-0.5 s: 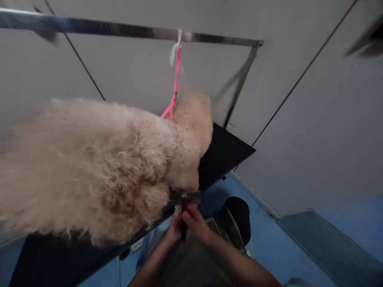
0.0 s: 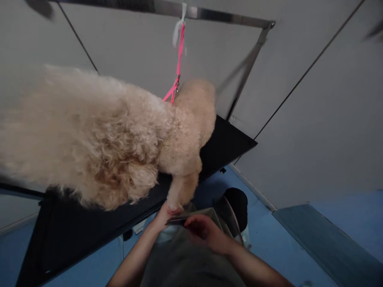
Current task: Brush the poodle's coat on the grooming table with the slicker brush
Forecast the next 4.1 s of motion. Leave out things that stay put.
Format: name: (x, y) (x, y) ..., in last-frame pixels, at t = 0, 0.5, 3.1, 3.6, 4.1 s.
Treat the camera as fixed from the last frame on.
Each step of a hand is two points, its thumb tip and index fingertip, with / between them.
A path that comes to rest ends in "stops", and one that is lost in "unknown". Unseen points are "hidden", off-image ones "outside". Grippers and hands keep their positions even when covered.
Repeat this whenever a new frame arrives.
red-handled slicker brush: (186, 222) (194, 186) (187, 201) (208, 176) (193, 195)
fluffy apricot poodle: (147, 140) (147, 139) hidden hidden (158, 115)
left hand: (182, 209)/(181, 208) (178, 228)/(174, 224) unknown
right hand: (190, 231)/(187, 225) (198, 185)/(199, 185) (199, 183)/(200, 184) (203, 184)/(203, 182) (203, 187)/(202, 185)

